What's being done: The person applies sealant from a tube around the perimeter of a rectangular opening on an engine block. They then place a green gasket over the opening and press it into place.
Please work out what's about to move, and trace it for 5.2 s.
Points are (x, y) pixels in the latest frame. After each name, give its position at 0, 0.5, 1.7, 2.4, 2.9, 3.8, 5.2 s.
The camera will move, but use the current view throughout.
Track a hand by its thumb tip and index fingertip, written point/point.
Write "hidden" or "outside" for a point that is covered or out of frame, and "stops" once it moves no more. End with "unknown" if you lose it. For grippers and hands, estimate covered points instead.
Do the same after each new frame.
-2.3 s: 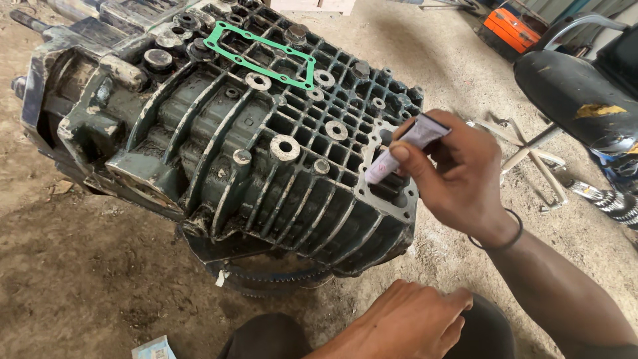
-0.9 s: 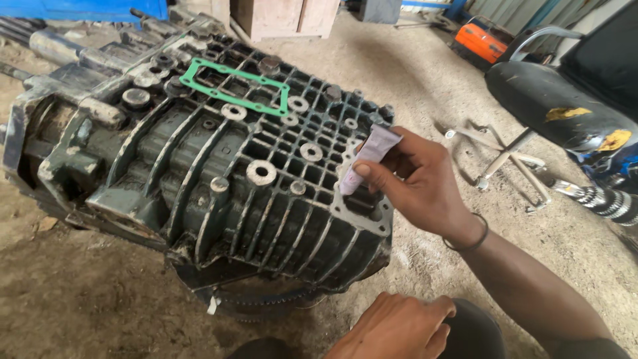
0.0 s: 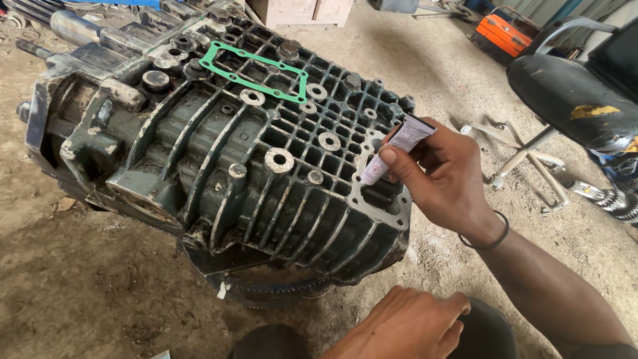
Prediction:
pale lilac sealant tube: (397, 148) (395, 139) (385, 140) (386, 146) (396, 129) (392, 130) (396, 117)
right hand: (386, 154)/(388, 148) (383, 146)/(387, 141) (374, 148)/(375, 140) (374, 152)/(380, 152) (384, 135)/(387, 132) (380, 139)/(383, 136) (383, 123)/(387, 120)

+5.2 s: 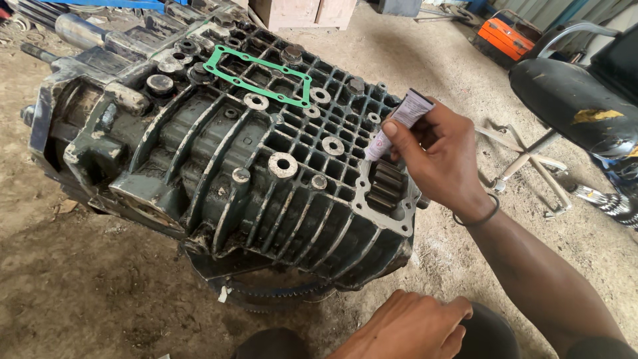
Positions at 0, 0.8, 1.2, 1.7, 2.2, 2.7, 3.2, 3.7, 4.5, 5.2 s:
pale lilac sealant tube: (400, 122) (404, 121) (402, 125) (413, 129) (404, 141) (412, 127) (409, 118) (398, 116) (397, 115) (401, 110)
right hand: (387, 128)/(391, 125) (391, 126)/(395, 125) (390, 130)/(392, 127) (403, 133)/(404, 130) (396, 147)/(396, 142) (401, 129)/(404, 129) (399, 122)/(400, 119) (387, 122)/(390, 121) (388, 119)/(391, 119) (389, 114)/(393, 114)

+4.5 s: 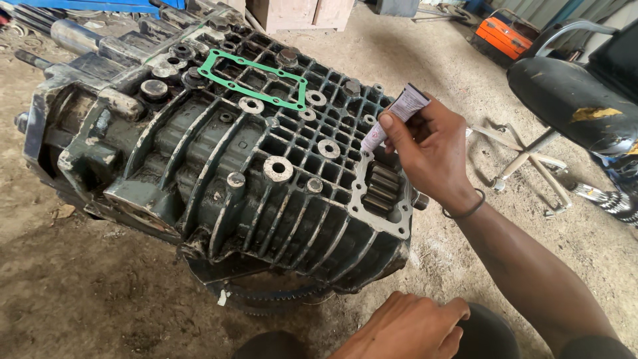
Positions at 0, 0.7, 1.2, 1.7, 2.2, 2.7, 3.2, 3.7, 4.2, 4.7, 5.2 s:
pale lilac sealant tube: (395, 116) (398, 111) (401, 105) (403, 112) (408, 109) (404, 103) (399, 106) (399, 101) (402, 101) stops
right hand: (385, 120)/(389, 120) (387, 115)/(390, 115) (392, 108)/(396, 108) (391, 115)/(395, 114) (396, 113)/(401, 112) (394, 105)/(397, 105) (389, 108)/(394, 110) (386, 103)/(390, 105) (392, 102)/(397, 106) stops

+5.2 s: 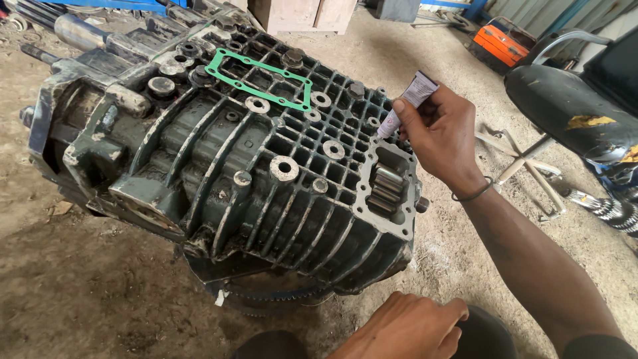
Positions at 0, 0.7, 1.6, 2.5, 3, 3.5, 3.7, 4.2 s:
pale lilac sealant tube: (408, 104) (409, 109) (421, 123) (506, 245) (451, 258) (451, 265) stops
small white tube cap: hidden hidden hidden (400, 277) (383, 275) (392, 279) (383, 280) (390, 280)
left hand: (452, 336)/(445, 324) (452, 335)/(446, 322) (450, 335)/(441, 323) (434, 278)/(429, 262) (423, 271)/(420, 259) (444, 280)/(444, 270) (441, 285)/(431, 253) (443, 288)/(436, 260)
right hand: (398, 105)/(400, 106) (400, 109)/(404, 111) (414, 122)/(417, 121) (568, 239)/(545, 232) (514, 248)/(501, 237) (509, 258)/(495, 247) (507, 261)/(495, 251) (508, 265)/(493, 254)

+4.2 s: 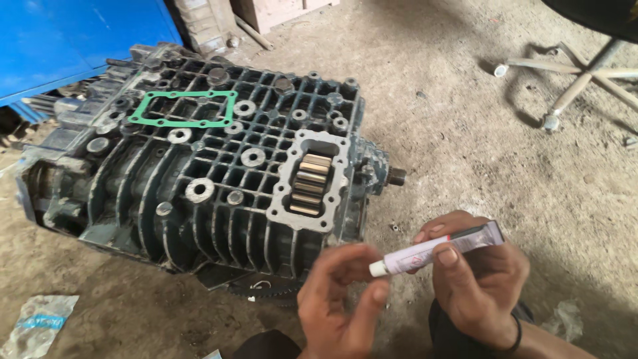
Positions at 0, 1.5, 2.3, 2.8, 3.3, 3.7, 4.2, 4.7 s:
pale lilac sealant tube: (442, 247) (312, 74) (319, 80) (325, 85) stops
small white tube cap: (378, 269) (346, 89) (357, 94) (365, 97) stops
green rectangular gasket: (184, 109) (184, 109) (181, 98) (183, 83) (216, 91) (350, 158) (360, 136) (365, 167)
left hand: (382, 283)/(366, 255) (428, 318)/(419, 270) (416, 348)/(413, 288) (413, 350)/(407, 299) outside/(391, 333) outside/(289, 356) (243, 287)/(229, 269) (288, 252)/(241, 241)
right hand: (450, 249)/(439, 236) (295, 51)/(299, 37) (205, 120)/(216, 109) (194, 90)/(212, 77) (298, 110)/(270, 83) (414, 167)/(398, 155) (422, 136)/(410, 116) (421, 157)/(398, 143)

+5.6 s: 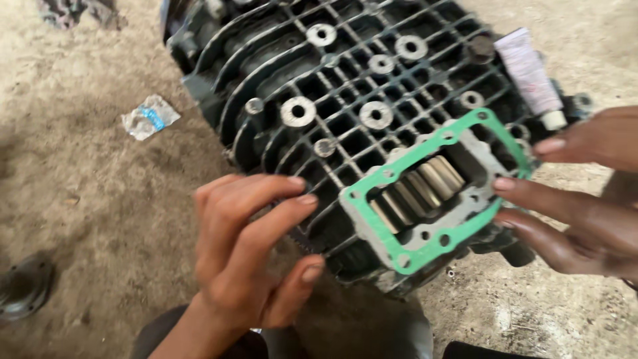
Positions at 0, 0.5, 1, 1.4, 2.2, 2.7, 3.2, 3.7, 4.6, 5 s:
green rectangular gasket: (437, 191) (437, 187) (433, 188) (433, 189) (432, 191) (430, 194) (425, 193) (421, 191) (419, 193) (415, 192)
left hand: (326, 253)/(305, 196) (348, 284)/(342, 190) (346, 280)/(343, 185) (347, 280)/(346, 186) (356, 285)/(347, 194) (358, 285)/(349, 196) (356, 282)/(349, 194) (353, 284)/(345, 194) (360, 294)/(346, 193) (356, 289)/(344, 192)
right hand: (503, 218)/(505, 195) (516, 221)/(505, 181) (504, 220)/(495, 187) (500, 222)/(489, 188) (498, 223)/(488, 189) (491, 227)/(477, 191) (489, 222)/(478, 190) (488, 243)/(477, 214) (411, 318)/(400, 262) (419, 312)/(409, 255)

